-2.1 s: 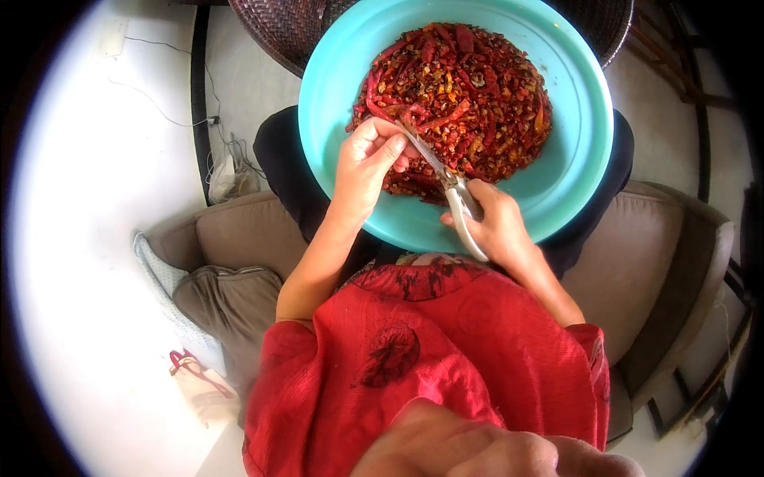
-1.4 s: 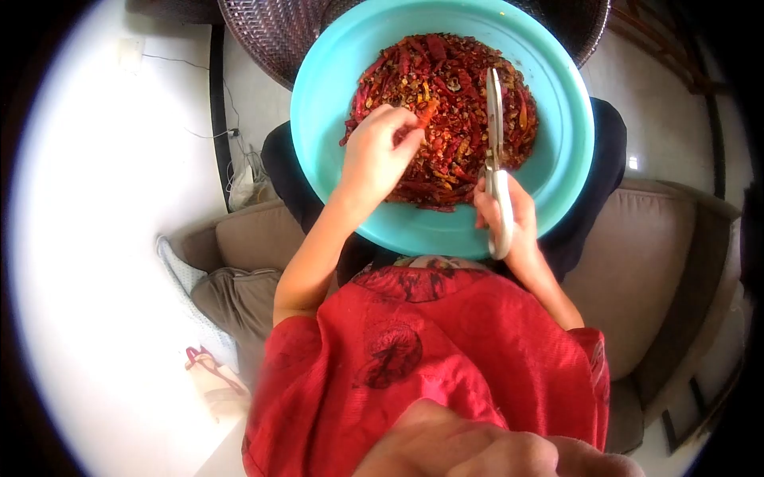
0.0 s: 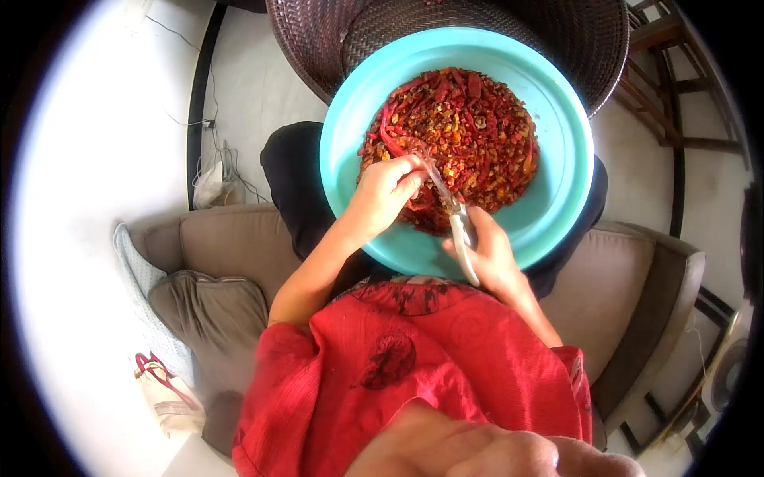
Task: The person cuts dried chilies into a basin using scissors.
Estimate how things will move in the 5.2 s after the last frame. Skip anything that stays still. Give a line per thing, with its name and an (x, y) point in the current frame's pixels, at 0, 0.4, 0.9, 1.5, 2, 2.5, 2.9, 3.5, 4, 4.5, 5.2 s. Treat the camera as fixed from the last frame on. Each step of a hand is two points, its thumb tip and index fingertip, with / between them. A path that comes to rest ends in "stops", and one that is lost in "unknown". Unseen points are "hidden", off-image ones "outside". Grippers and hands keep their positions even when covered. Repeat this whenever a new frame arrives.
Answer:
left hand: (423, 174)/(422, 176) (423, 177)/(421, 172) (415, 169)/(416, 163) (417, 167)/(417, 163) (418, 168)/(417, 164) (417, 169)/(417, 163) (418, 169)/(420, 164) (418, 170)/(416, 163) (413, 163)/(413, 159) (411, 164)/(412, 156) (415, 165)/(414, 162)

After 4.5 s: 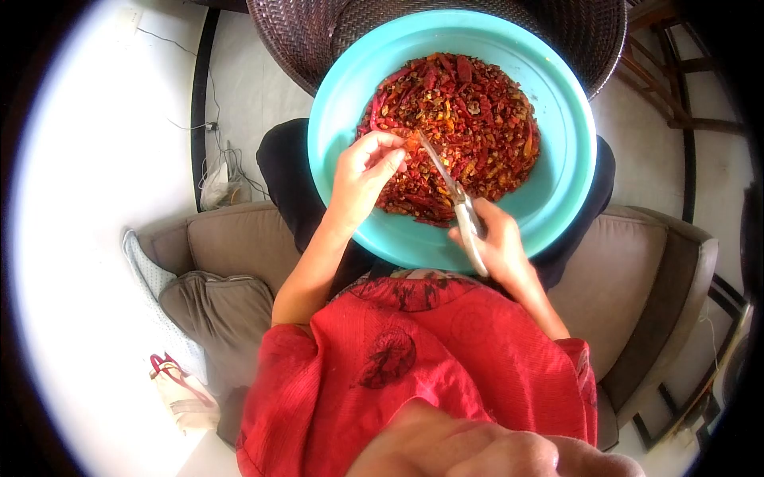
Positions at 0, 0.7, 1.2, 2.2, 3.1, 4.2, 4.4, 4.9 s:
orange-red dried chili: (411, 143) (412, 147) (411, 150) (411, 147) (403, 146) (425, 117) (424, 122) (437, 131)
left hand: (401, 155)/(403, 147) (405, 156)/(405, 153) (403, 159)/(404, 153) (400, 153)/(403, 146) (393, 151)/(395, 142) (423, 128)/(421, 118) (414, 126)/(413, 122) (435, 137)/(427, 135)
right hand: (450, 231)/(467, 223) (445, 233)/(467, 221) (444, 234)/(466, 224) (449, 232)/(461, 222) (446, 233)/(456, 224) (450, 220)/(462, 201) (447, 221)/(456, 203) (446, 232)/(454, 224)

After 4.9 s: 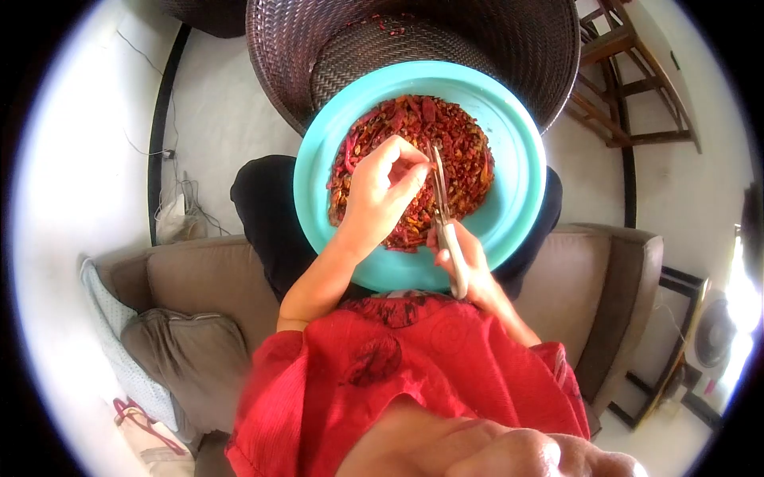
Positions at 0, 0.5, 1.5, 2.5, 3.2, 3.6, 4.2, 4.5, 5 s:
left hand: (427, 169)/(421, 167) (434, 172)/(433, 166) (430, 178)/(427, 170) (423, 169)/(422, 164) (424, 176)/(425, 166) (421, 176)/(420, 171) (419, 172)/(419, 170) (417, 179)/(418, 176) (416, 182)/(418, 179)
right hand: (433, 252)/(435, 246) (445, 248)/(446, 246) (435, 251)/(440, 237) (435, 252)/(435, 242) (438, 245)/(439, 229) (440, 254)/(441, 243) (448, 255)/(450, 240) (442, 261)/(447, 241) (435, 256)/(441, 243)

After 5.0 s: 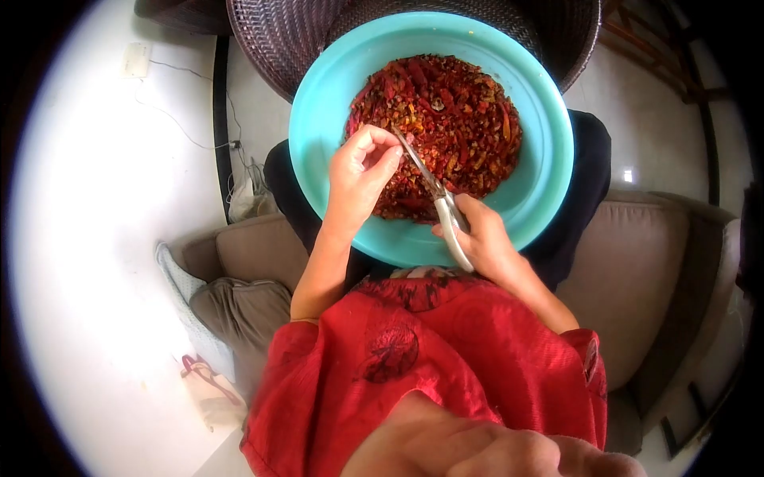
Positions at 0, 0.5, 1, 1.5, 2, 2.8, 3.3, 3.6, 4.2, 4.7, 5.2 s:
dried chili with yellowish tip: hidden (374, 152) (396, 146) (400, 158) (400, 159) (394, 159) stops
left hand: (397, 150)/(398, 146) (368, 173)/(377, 150) (389, 162)/(393, 159) (396, 167)/(399, 165) (400, 170)/(406, 170) (393, 165)/(400, 172) (392, 161)/(396, 170) (396, 165)/(399, 170) (389, 163)/(396, 163) stops
right hand: (436, 228)/(450, 213) (444, 220)/(452, 211) (434, 233)/(454, 206) (431, 231)/(452, 222) (429, 232)/(452, 217) (424, 238)/(448, 211) (425, 235)/(450, 212) stops

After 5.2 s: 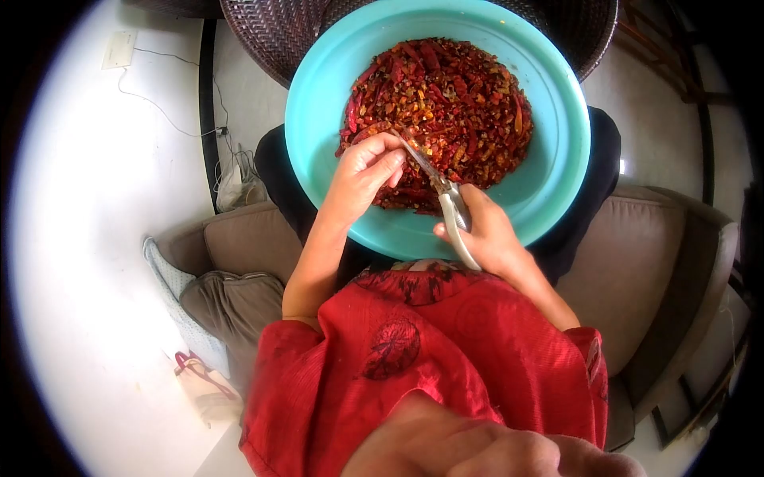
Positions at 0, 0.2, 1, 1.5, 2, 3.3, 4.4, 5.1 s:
left hand: (399, 153)/(408, 153) (404, 154)/(412, 155) (397, 147)/(400, 155) (402, 154)/(402, 162) (391, 155)/(391, 161) (396, 155)/(396, 160) (393, 150)/(391, 158) (387, 145)/(390, 151)

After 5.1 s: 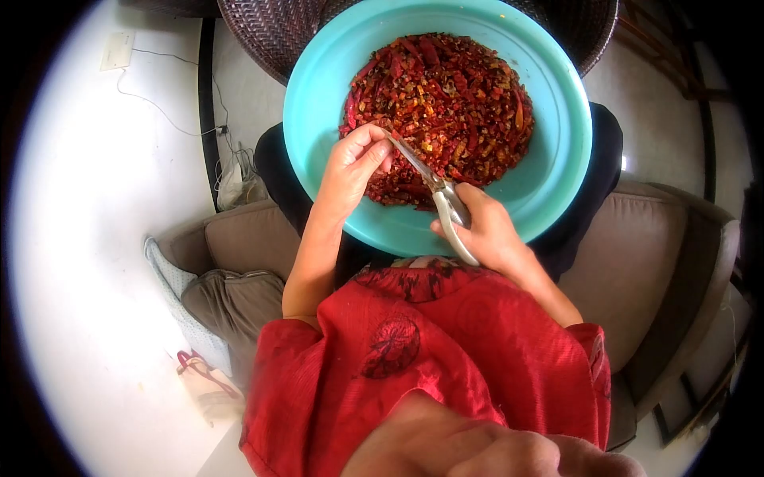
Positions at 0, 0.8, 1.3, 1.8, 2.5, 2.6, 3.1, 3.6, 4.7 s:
scissors with pale gray handles: (439, 188) (453, 174) (459, 178) (457, 181) (448, 179) stops
long crimson dried chili: (350, 109) (350, 109) (354, 111) (387, 129) (403, 138) (402, 135) (389, 127) (393, 132) (400, 135)
left hand: (387, 141)/(390, 148) (358, 138)/(372, 127) (347, 143)/(354, 126) (390, 135)/(387, 123) (410, 151)/(413, 140) (409, 150)/(411, 140) (399, 140)/(401, 133) (397, 142)/(396, 138) (402, 145)/(403, 142)

